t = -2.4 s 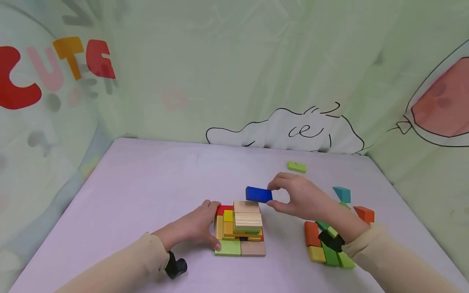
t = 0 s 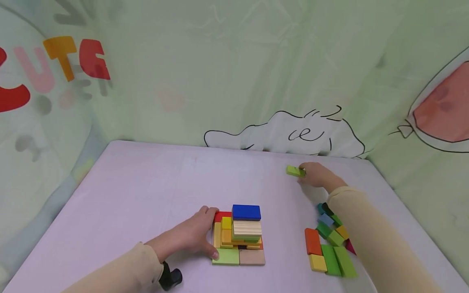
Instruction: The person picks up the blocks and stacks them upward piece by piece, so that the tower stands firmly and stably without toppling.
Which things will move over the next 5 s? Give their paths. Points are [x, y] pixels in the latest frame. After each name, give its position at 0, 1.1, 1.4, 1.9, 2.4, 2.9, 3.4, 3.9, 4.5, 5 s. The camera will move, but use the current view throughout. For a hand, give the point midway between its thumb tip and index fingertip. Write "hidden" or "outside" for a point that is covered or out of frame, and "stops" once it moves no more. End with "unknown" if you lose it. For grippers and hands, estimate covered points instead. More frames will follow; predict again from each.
lime green block with dark marks: [295, 171] [280, 196] [275, 194] [250, 226] [248, 226] stops
right hand: [309, 175] [301, 198] [296, 201] [274, 228] [272, 227] [271, 227] [267, 214] [274, 210] [275, 214] [279, 257]

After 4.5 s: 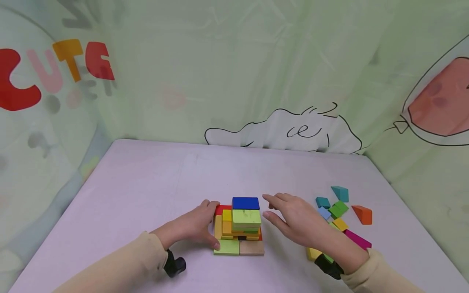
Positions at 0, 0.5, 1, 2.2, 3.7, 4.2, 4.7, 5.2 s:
left hand: [233, 225] [232, 225] [231, 223] [247, 216] [249, 225] [248, 225] [245, 211] [248, 210]
right hand: [274, 207] [278, 248] [277, 244] [270, 219] [266, 235] [265, 235] [268, 212] [263, 210]

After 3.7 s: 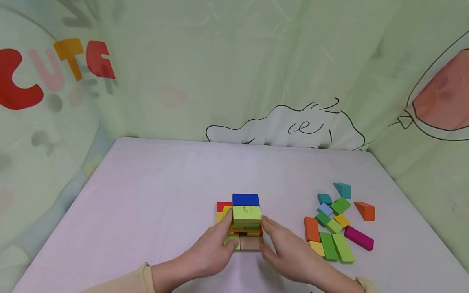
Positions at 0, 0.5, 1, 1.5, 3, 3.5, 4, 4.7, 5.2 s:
orange rectangular block: [311, 229] [311, 229] [311, 229] [311, 229] [311, 229] [311, 229] [312, 229] [301, 220] [271, 190]
left hand: [249, 222] [249, 222] [245, 208] [248, 207] [243, 218] stops
right hand: [267, 232] [266, 231] [268, 208] [264, 207] [282, 210] [328, 204] [322, 227] [318, 224] [290, 197]

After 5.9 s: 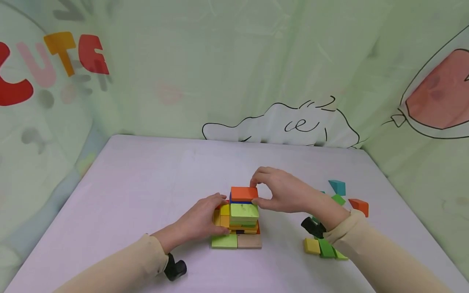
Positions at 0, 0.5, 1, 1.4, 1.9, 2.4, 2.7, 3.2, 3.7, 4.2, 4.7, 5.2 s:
green rectangular block: [327, 249] [327, 249] [327, 249] [327, 249] [327, 249] [321, 246] [322, 245] [321, 185] [254, 209] [246, 208] stops
right hand: [264, 196] [264, 197] [263, 197] [286, 192] [332, 238] [331, 241] [336, 240] [336, 198] [276, 212] [268, 210] [267, 210] [256, 200]

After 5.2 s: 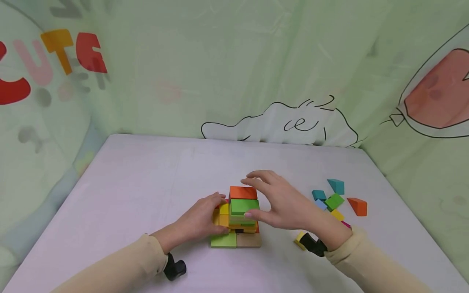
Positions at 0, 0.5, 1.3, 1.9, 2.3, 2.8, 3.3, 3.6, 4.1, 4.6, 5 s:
teal square block: [319, 195] [319, 195] [319, 195] [319, 195] [319, 195] [319, 195] [316, 194] [313, 191] [247, 188] [239, 191] [238, 190]
left hand: [239, 216] [239, 216] [240, 216] [252, 201] stops
right hand: [255, 199] [251, 201] [262, 194] [264, 201] [264, 201] [324, 189] [330, 197] [324, 192] [264, 190] [255, 192] [255, 191]

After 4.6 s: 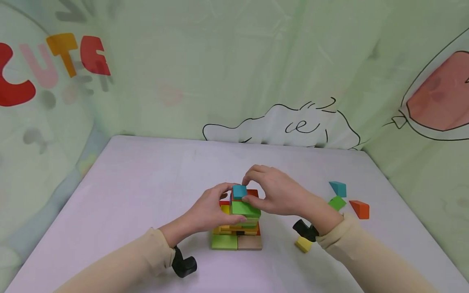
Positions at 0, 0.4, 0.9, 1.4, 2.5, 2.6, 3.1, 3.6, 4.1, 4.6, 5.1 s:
light blue square block: [322, 207] [322, 207] [322, 207] [319, 208] [313, 206] [312, 205] [270, 189] [256, 192] stops
right hand: [256, 193] [256, 193] [312, 186] [331, 209] [325, 207] [325, 207] [285, 194] [271, 195] [269, 195] [268, 195] [286, 183]

